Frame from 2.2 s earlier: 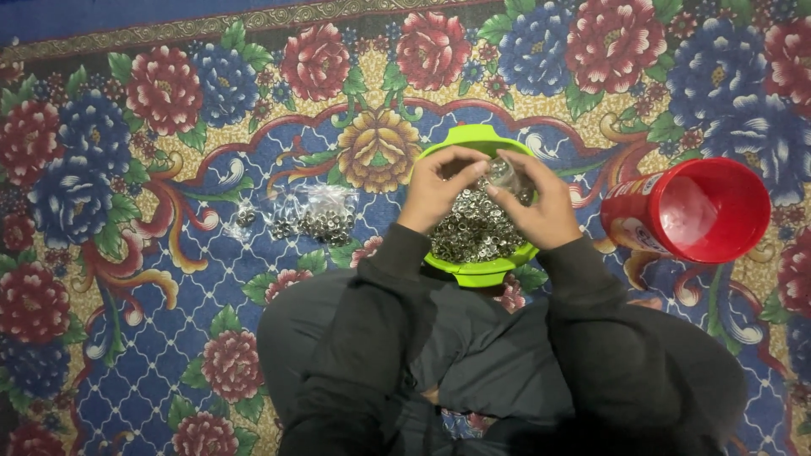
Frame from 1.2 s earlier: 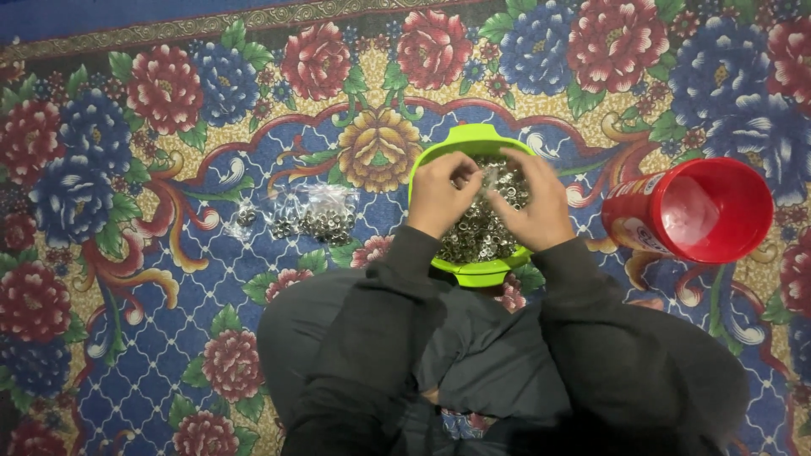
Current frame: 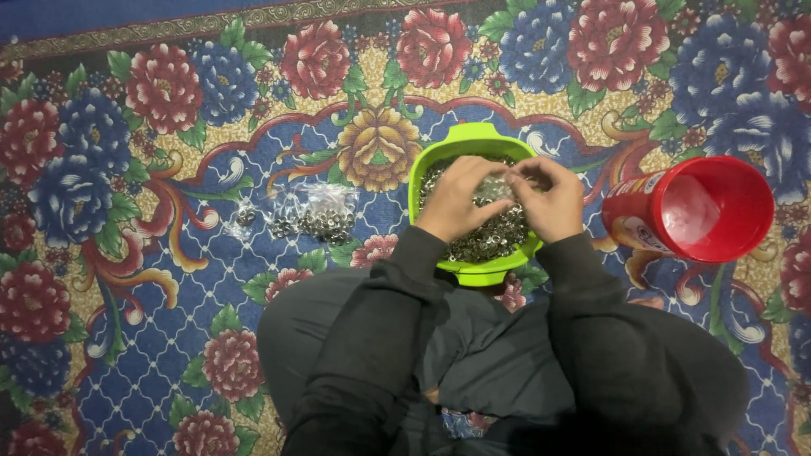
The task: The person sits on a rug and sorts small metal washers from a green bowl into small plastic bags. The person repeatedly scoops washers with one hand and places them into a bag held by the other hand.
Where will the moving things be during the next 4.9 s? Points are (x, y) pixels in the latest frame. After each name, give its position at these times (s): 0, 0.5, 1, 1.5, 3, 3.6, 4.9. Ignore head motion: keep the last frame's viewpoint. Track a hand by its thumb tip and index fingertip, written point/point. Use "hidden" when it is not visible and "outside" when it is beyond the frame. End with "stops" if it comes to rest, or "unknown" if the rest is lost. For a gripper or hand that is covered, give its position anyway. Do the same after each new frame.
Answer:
small clear plastic bag: (494, 189) (495, 189) (495, 190) (491, 173) (462, 152) (468, 152) (502, 173)
left hand: (507, 202)/(507, 169) (507, 205)/(512, 171) (510, 206)/(514, 170) (503, 186)/(497, 155) (480, 155)/(466, 136) (488, 157)/(472, 136) (505, 182)/(501, 164)
right hand: (512, 177)/(512, 168) (507, 184)/(509, 165) (506, 184)/(510, 168) (528, 170)/(524, 161) (502, 201)/(480, 183) (463, 254)/(453, 221) (485, 195)/(498, 147)

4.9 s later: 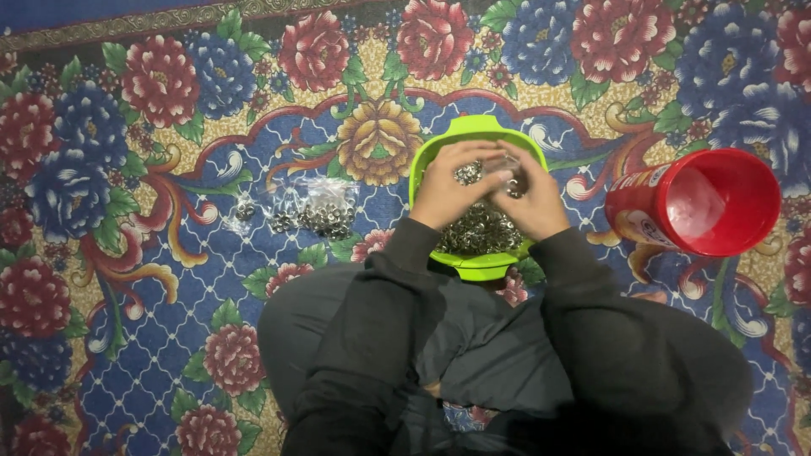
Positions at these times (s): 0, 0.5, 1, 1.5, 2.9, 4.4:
small clear plastic bag: (503, 167) (521, 156) (514, 158) (525, 157) (522, 158) (517, 167)
left hand: (505, 177)/(501, 158) (494, 218)/(475, 191) (509, 246)/(507, 219) (479, 202)/(491, 180) (491, 234)/(494, 222) (471, 171)/(475, 164)
right hand: (485, 190)/(499, 141) (500, 165)/(508, 150) (501, 169)/(506, 154) (510, 166)/(516, 149) (509, 168)/(514, 152) (511, 180)/(514, 163)

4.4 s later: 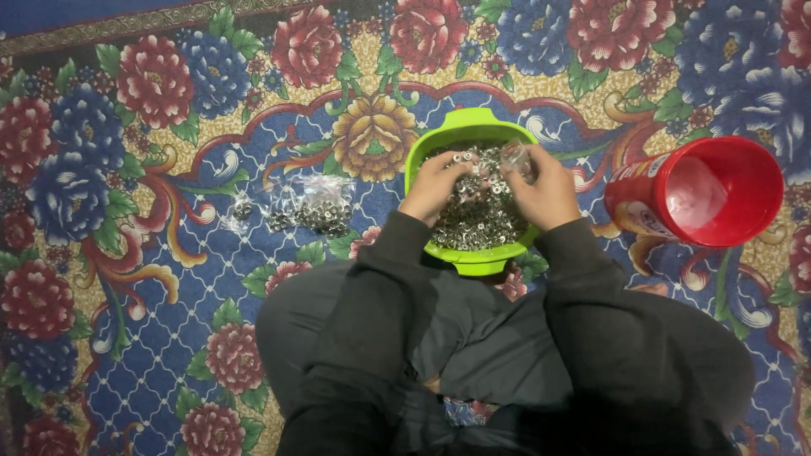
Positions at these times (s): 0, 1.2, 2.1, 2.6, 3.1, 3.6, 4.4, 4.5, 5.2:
left hand: (467, 165)/(471, 158) (488, 240)/(493, 202) (495, 240)/(503, 217) (472, 205)/(471, 179) (465, 224)/(460, 201) (499, 240)/(507, 209) (474, 160)/(486, 157) (471, 154)/(487, 153) (482, 200)/(500, 181)

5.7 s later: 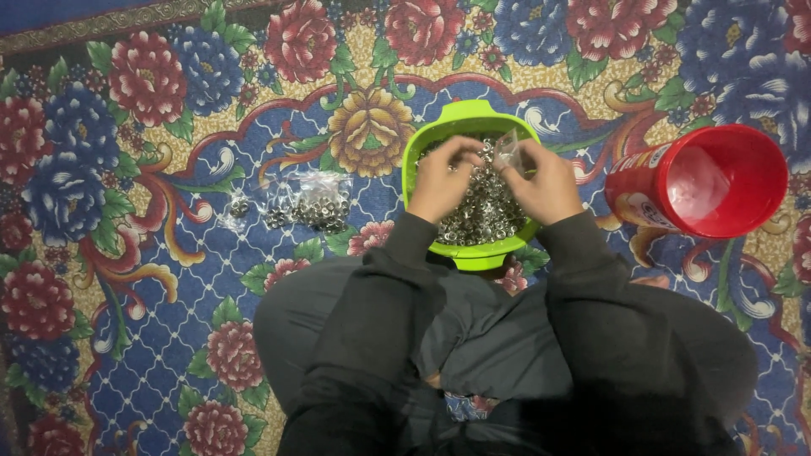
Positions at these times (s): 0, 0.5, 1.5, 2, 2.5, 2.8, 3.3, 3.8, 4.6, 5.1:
small clear plastic bag: (506, 152) (492, 168) (490, 162) (494, 165) (499, 161) (493, 153) (492, 152) stops
left hand: (465, 165)/(483, 150) (474, 161)/(478, 156) (488, 166)/(486, 164) (490, 172)/(495, 172) (497, 171)/(496, 168) (494, 164)/(489, 160) (494, 163)/(488, 163) (494, 163)/(489, 163) (494, 161)/(488, 161) (489, 156)/(484, 159)
right hand: (504, 168)/(505, 158) (493, 188)/(492, 170) (488, 159)/(490, 153) (503, 166)/(497, 157) (516, 152)/(499, 149) (488, 219)/(500, 189) (496, 209)/(495, 200) (493, 227)/(490, 200) (490, 216)/(485, 200) (507, 203)/(492, 182)

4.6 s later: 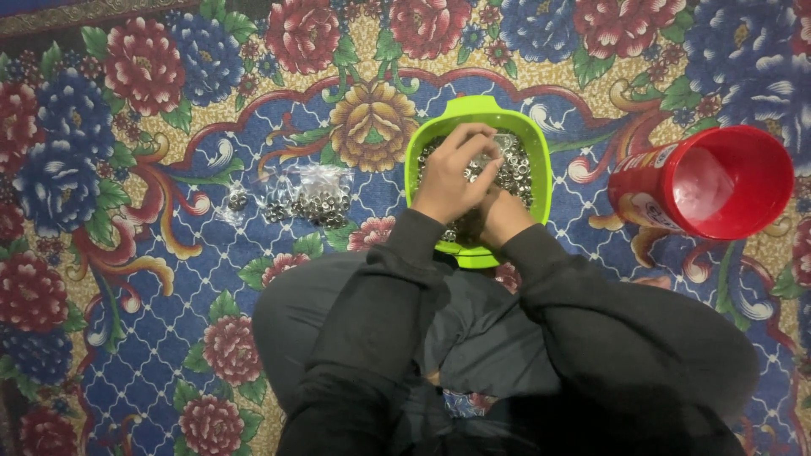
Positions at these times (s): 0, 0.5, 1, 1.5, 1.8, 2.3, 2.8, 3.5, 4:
small clear plastic bag: (498, 146) (495, 143) (494, 141) (494, 141) (495, 141) (494, 141) (485, 135) (475, 128) (479, 128)
left hand: (498, 158)/(493, 158) (493, 153)/(488, 156) (493, 152)/(487, 154) (494, 151)/(487, 154) (493, 151)/(488, 155) (493, 152)/(487, 155) (485, 142)/(480, 146) (477, 134)/(470, 138) (479, 137)/(474, 140)
right hand: (491, 213)/(486, 198) (509, 202)/(494, 179) (498, 199)/(486, 185) (495, 202)/(492, 191) (482, 233)/(482, 210) (493, 212)/(484, 197) (495, 191)/(479, 173) (509, 182)/(488, 167) (469, 201)/(465, 204)

